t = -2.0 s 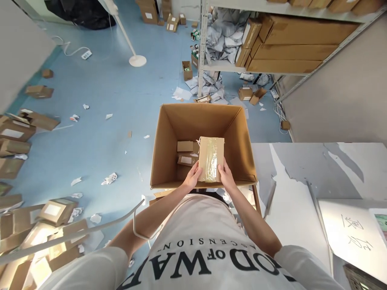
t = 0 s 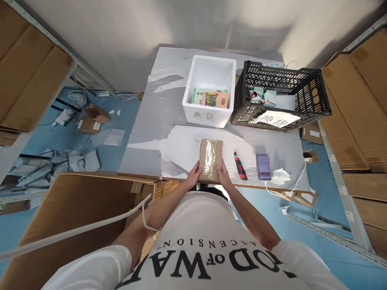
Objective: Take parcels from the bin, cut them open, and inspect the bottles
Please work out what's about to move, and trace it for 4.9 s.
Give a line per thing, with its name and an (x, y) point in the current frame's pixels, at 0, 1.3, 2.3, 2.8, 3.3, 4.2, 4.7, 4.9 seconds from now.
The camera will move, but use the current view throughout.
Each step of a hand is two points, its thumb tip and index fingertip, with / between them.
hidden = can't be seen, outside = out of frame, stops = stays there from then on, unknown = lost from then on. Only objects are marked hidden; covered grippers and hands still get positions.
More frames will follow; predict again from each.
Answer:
taped brown cardboard parcel: (210, 160) hidden (204, 155) (204, 154) (203, 153) (203, 161) stops
left hand: (203, 167)/(202, 160) (186, 138)/(186, 137) (186, 161)/(184, 158) (186, 162)/(184, 159) (188, 163)/(188, 159) (184, 160)/(186, 164) (187, 174)/(187, 168) (186, 171)/(187, 167)

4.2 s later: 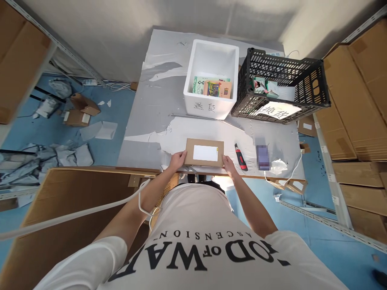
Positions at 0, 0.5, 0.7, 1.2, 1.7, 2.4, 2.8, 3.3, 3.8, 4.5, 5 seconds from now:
red and black utility knife: (241, 157) (241, 157) (241, 157) (241, 157) (241, 157) (241, 157) (241, 157) (241, 157) (241, 157) (242, 146) (199, 145)
left hand: (186, 152)/(187, 156) (189, 166)/(188, 160) (188, 163)/(188, 159) (190, 153)/(188, 160) (186, 165)/(187, 158) (188, 150)/(188, 156) (184, 164)/(186, 158) (189, 160)/(188, 157) (188, 147)/(188, 149) (199, 162)/(202, 154) (199, 159)/(206, 157)
right hand: (223, 156)/(220, 159) (219, 170)/(220, 163) (218, 165)/(220, 163) (225, 155)/(226, 159) (224, 166)/(225, 161) (222, 155)/(223, 158) (225, 161)/(224, 160) (220, 163)/(221, 161) (222, 152)/(223, 155) (240, 154)/(243, 146) (202, 151)/(197, 145)

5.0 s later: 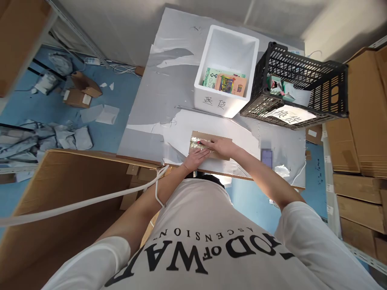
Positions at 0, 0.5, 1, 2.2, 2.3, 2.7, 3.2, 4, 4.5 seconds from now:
red and black utility knife: (204, 143) (216, 147) (258, 154) (239, 173) (239, 172) (242, 165) (242, 143) (239, 138) (227, 169)
left hand: (203, 157)/(210, 155) (202, 157)/(210, 154) (205, 158)/(212, 154) (210, 159)/(213, 135) (210, 158)/(213, 135) (206, 138)/(205, 125) (195, 146)/(195, 142) (196, 159)/(197, 153) (214, 128)/(214, 127)
right hand: (207, 150)/(202, 143) (228, 150)/(214, 145) (260, 162)/(255, 151) (240, 176)/(237, 164) (240, 178)/(237, 167) (248, 166)/(244, 166) (242, 142)/(240, 144) (237, 139)/(237, 139) (228, 170)/(226, 169)

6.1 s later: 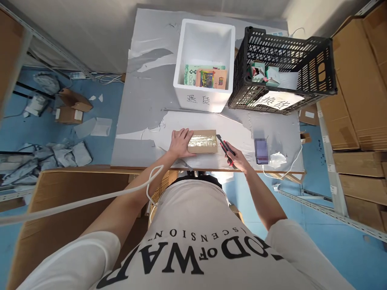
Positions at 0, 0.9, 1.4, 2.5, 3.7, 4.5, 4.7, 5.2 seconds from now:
red and black utility knife: (226, 148) (230, 161) (224, 154) (221, 160) stops
left hand: (196, 155)/(194, 132) (195, 157)/(194, 134) (196, 161)/(199, 150) (198, 171)/(198, 153) (198, 164)/(195, 146) (187, 161)/(184, 145) (183, 156)/(180, 135) (182, 154)/(181, 134)
right hand: (226, 151)/(226, 141) (232, 167)/(228, 156) (230, 159)/(227, 144) (202, 146)/(199, 134) (198, 131)/(194, 125) (188, 128)/(181, 123) (195, 149)/(190, 144) (202, 154)/(197, 146)

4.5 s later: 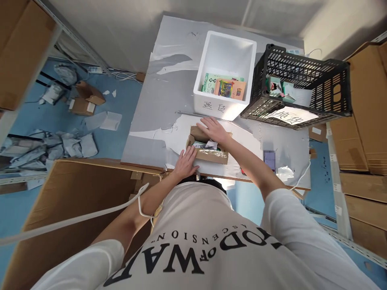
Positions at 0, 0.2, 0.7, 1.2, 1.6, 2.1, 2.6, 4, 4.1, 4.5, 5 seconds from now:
crumpled white packing paper: (210, 145) (210, 145) (210, 145) (210, 145) (210, 145) (214, 144) (215, 146) (206, 146) (206, 146) (209, 143) (206, 138)
left hand: (198, 166)/(196, 149) (194, 160)/(193, 139) (193, 158)/(194, 138) (193, 156)/(194, 137) (188, 156)/(194, 138) (210, 158)/(201, 154) (204, 163)/(191, 137) (197, 147)/(199, 146) (196, 147)/(198, 146) (196, 149)/(197, 146) (208, 150)/(206, 141)
right hand: (203, 133)/(197, 128) (207, 155)/(203, 149) (213, 160)/(209, 152) (229, 154)/(224, 153) (225, 166)/(222, 165) (220, 153)/(223, 153) (218, 158)/(228, 144) (214, 140)/(215, 140) unknown

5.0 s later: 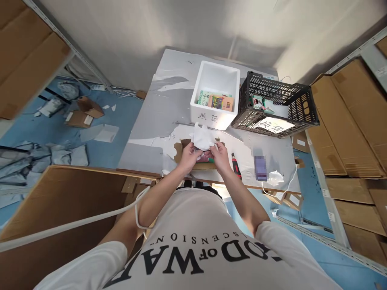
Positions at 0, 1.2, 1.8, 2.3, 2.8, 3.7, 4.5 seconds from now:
taped brown cardboard parcel: (200, 156) (202, 157) (203, 159) (206, 153) (203, 140) (201, 134) (202, 134)
crumpled white packing paper: (203, 139) (151, 137) stops
green and white product box: (205, 159) (205, 159) (202, 156) (206, 153) (219, 130) (209, 158) (209, 160)
left hand: (204, 149)/(202, 143) (159, 141)/(147, 138) (194, 171)/(197, 167) (195, 164)/(197, 163) (198, 150)/(201, 144) (192, 151)/(197, 138) (201, 155)/(206, 151)
right hand: (209, 143)/(210, 145) (203, 149)/(202, 143) (189, 163)/(185, 157) (193, 156)/(188, 150) (223, 138)/(228, 128) (210, 167)/(213, 160) (219, 165)/(216, 160)

